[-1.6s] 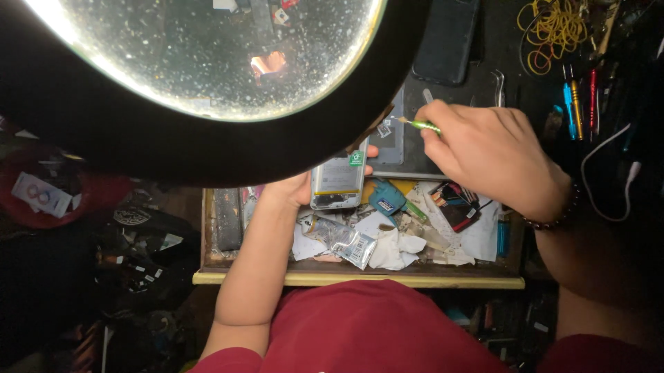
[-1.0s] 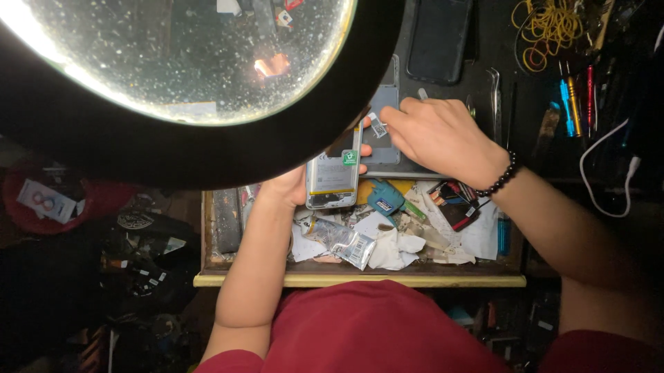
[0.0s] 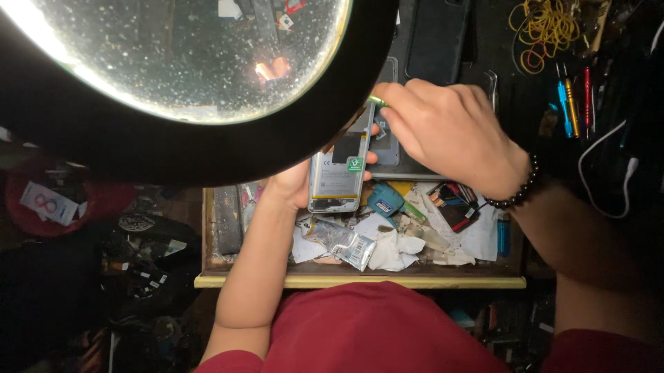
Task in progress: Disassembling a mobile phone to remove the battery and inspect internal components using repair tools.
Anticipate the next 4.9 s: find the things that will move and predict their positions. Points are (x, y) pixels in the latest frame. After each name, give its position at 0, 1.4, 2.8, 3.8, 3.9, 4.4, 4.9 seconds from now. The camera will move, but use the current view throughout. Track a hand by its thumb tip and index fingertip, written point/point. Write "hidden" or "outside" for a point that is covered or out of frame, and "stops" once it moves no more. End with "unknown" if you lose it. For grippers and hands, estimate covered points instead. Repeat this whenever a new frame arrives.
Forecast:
green screwdriver: (382, 103) hidden (415, 120) (456, 108) (444, 108) (372, 104) hidden
left hand: (325, 123)/(370, 122) (329, 126)/(370, 127) (327, 126)/(359, 113) (330, 120)/(360, 118) (332, 121)/(363, 120) (325, 124)/(374, 130) (327, 128)/(374, 143)
right hand: (389, 110)/(380, 90) (380, 108)/(370, 94) (420, 126)/(426, 118) (394, 124)/(394, 116) (407, 111)/(399, 99) (382, 112)/(369, 92) (379, 113)/(380, 102)

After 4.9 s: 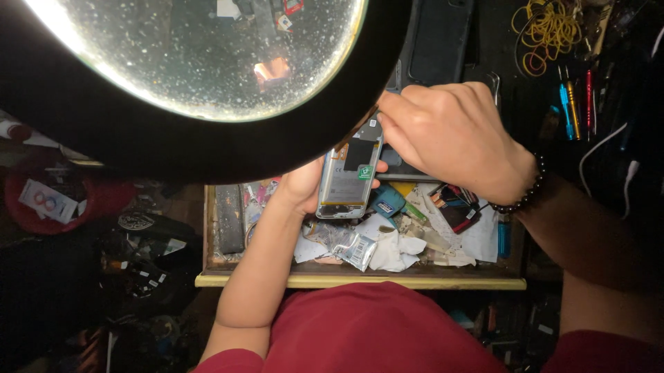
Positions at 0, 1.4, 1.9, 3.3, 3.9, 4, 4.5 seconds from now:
light blue phone with exposed battery: (353, 162) (337, 162) (332, 158) stops
green screwdriver: hidden (412, 118) hidden (368, 164) (366, 162) (367, 162) (377, 160)
left hand: (331, 128)/(377, 143) (318, 127)/(358, 127) (314, 125)/(334, 107) (308, 123)/(329, 105) (311, 123)/(331, 106) stops
right hand: (384, 114)/(385, 103) (423, 125)/(421, 113) (394, 126)/(396, 127) (378, 170)/(369, 156) (372, 168)/(389, 168) (371, 165)/(392, 174) (380, 166)/(390, 159)

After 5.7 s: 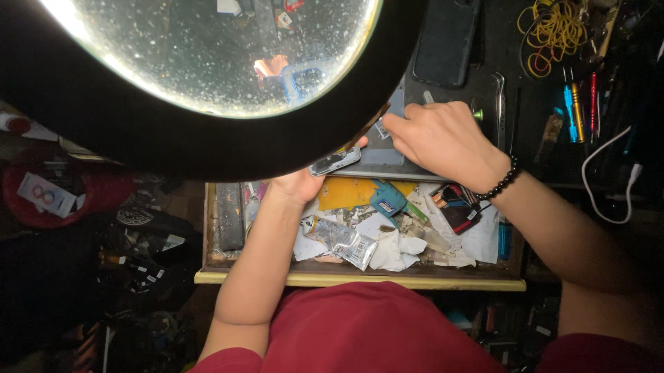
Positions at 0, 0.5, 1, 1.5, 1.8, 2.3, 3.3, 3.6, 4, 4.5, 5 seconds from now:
light blue phone with exposed battery: (330, 156) (333, 156) (347, 141) (351, 133) (350, 131) (349, 129) (359, 120) (358, 120) (354, 121) (352, 121) (347, 126)
green screwdriver: (456, 117) (461, 119) (552, 70) (540, 92) (538, 95) (532, 101) (541, 113) stops
black phone case: (446, 38) (446, 38) (446, 38) (446, 38) (446, 38) (446, 38) (459, 16) (466, 12) (468, 4) outside outside
left hand: (312, 113)/(343, 98) (315, 114)/(351, 98) (321, 112)/(366, 90) (319, 109)/(369, 93) (318, 106)/(367, 93) (305, 105)/(367, 94) (316, 107)/(378, 102) (315, 107)/(378, 102) (320, 107)/(373, 99) (313, 104)/(364, 93) (312, 106)/(363, 93)
right hand: (397, 130)/(401, 131) (397, 133)/(396, 127) (546, 71)/(548, 77) (533, 94)/(537, 85) (533, 96)/(538, 88) (535, 97)/(540, 94) (425, 34)/(473, 14) (429, 40)/(476, 15) (431, 45)/(475, 13) (429, 13)/outside (384, 16)/outside

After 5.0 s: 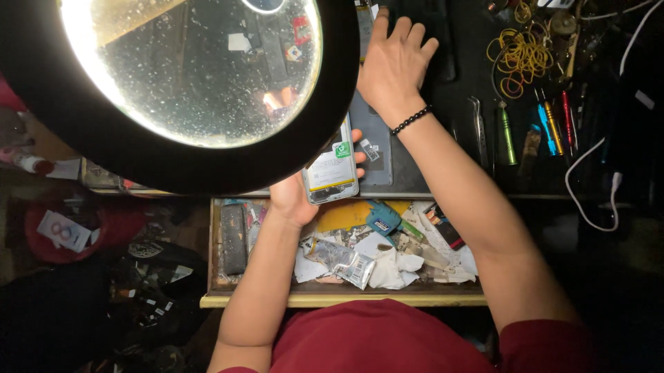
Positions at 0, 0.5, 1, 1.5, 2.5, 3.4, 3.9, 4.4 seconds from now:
light blue phone with exposed battery: (331, 153) (331, 153) (322, 167) (314, 158) (321, 156) (332, 151) (360, 153) (396, 144)
translucent blue-grey back cover: (371, 137) (371, 137) (371, 137) (370, 135) (395, 110) (407, 115) stops
flat metal scalpel-like pry tool: (456, 169) (456, 169) (456, 169) (456, 169) (456, 169) (459, 155) (456, 188) (478, 187)
dark opened phone with white battery: (366, 29) (369, 23) (375, 43) stops
left hand: (298, 139)/(343, 124) (297, 138)/(344, 124) (284, 141)/(329, 125) (276, 132)/(321, 116) (288, 134)/(334, 120) (297, 134)/(346, 122) (317, 140)/(380, 139) (350, 147)/(374, 140)
right hand: (362, 58)/(387, 12) (356, 50)/(370, 24) (372, 82)/(385, 59) (345, 180)/(376, 136) (385, 157)/(399, 121) (457, 157)/(460, 158) (424, 192)/(415, 188) (440, 186)/(431, 197)

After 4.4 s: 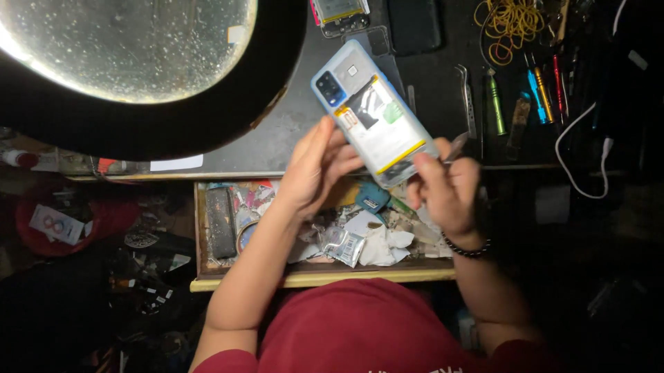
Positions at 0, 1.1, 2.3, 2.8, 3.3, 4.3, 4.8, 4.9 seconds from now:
light blue phone with exposed battery: (373, 114) (362, 146) (330, 154) (331, 154) (341, 159) (329, 137) (336, 147) (337, 150)
flat metal scalpel-like pry tool: (452, 151) (408, 139) hidden (386, 248) (383, 260) (387, 199) hidden hidden
left hand: (326, 119)/(352, 112) (381, 185)/(377, 124) (358, 190)/(320, 153) (349, 179)/(323, 162) (353, 193)/(335, 168) (361, 168)/(331, 147) (324, 110)/(319, 110) (323, 111)/(322, 106)
right hand: (420, 156)/(412, 169) (377, 145)/(408, 168) (400, 196)/(382, 157) (376, 202)/(356, 178) (372, 212)/(362, 188) (394, 182)/(376, 165) (353, 130)/(341, 112) (350, 130)/(341, 112)

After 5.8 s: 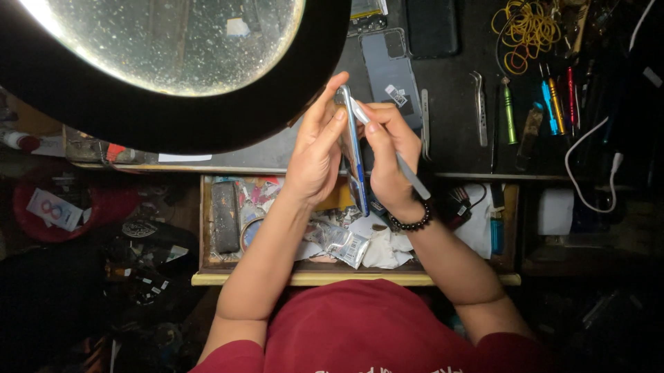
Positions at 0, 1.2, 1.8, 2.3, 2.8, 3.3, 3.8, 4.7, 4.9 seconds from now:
light blue phone with exposed battery: (354, 150) (349, 150) (337, 141) (367, 123) (339, 127) (328, 127) (328, 129) stops
flat metal scalpel-like pry tool: (392, 151) (383, 171) (421, 222) (460, 180) (376, 203) (387, 218) (385, 214) (382, 214) (390, 209)
left hand: (341, 110)/(336, 74) (348, 94)/(338, 115) (348, 83)/(335, 74) (419, 170)/(379, 77) (325, 105)/(352, 124) (314, 89)/(330, 107) (313, 94)/(326, 104) (306, 93)/(329, 113) (305, 96)/(330, 114)
right hand: (372, 121)/(357, 112) (366, 138)/(352, 124) (391, 157)/(373, 130) (419, 132)/(429, 164) (345, 187)/(357, 150) (355, 186)/(352, 168) (360, 186)/(351, 171) (361, 186)/(352, 174) (365, 182)/(352, 175)

